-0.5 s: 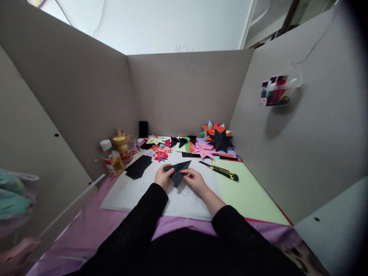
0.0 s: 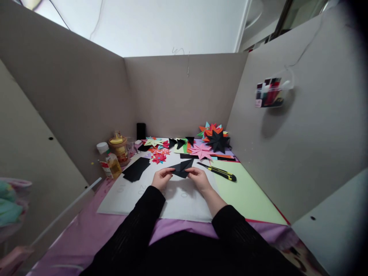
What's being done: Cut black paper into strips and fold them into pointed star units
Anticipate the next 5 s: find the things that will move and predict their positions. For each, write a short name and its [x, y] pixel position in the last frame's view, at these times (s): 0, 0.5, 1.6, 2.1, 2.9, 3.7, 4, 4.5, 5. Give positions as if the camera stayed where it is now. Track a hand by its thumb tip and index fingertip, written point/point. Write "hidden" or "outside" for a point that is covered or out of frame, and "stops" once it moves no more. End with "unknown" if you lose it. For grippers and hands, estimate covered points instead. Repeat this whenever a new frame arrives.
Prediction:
folded black paper star unit: [181, 168] [181, 168] [180, 171] [177, 169] [178, 179] [171, 170] [171, 170] [174, 173] [174, 173]
left hand: [173, 175]/[175, 170] [176, 176]/[173, 174] [182, 180]/[176, 167] [180, 177]/[176, 172] [177, 176]/[174, 172] [169, 169]/[165, 169] [169, 168]/[164, 168] [173, 171]/[170, 168] [168, 168]/[164, 168]
right hand: [187, 174]/[186, 171] [185, 175]/[186, 173] [183, 174]/[190, 171] [183, 173]/[183, 175] [181, 176]/[184, 181] [179, 180]/[182, 184] [180, 180]/[183, 184] [181, 177]/[183, 171] [183, 176]/[182, 175]

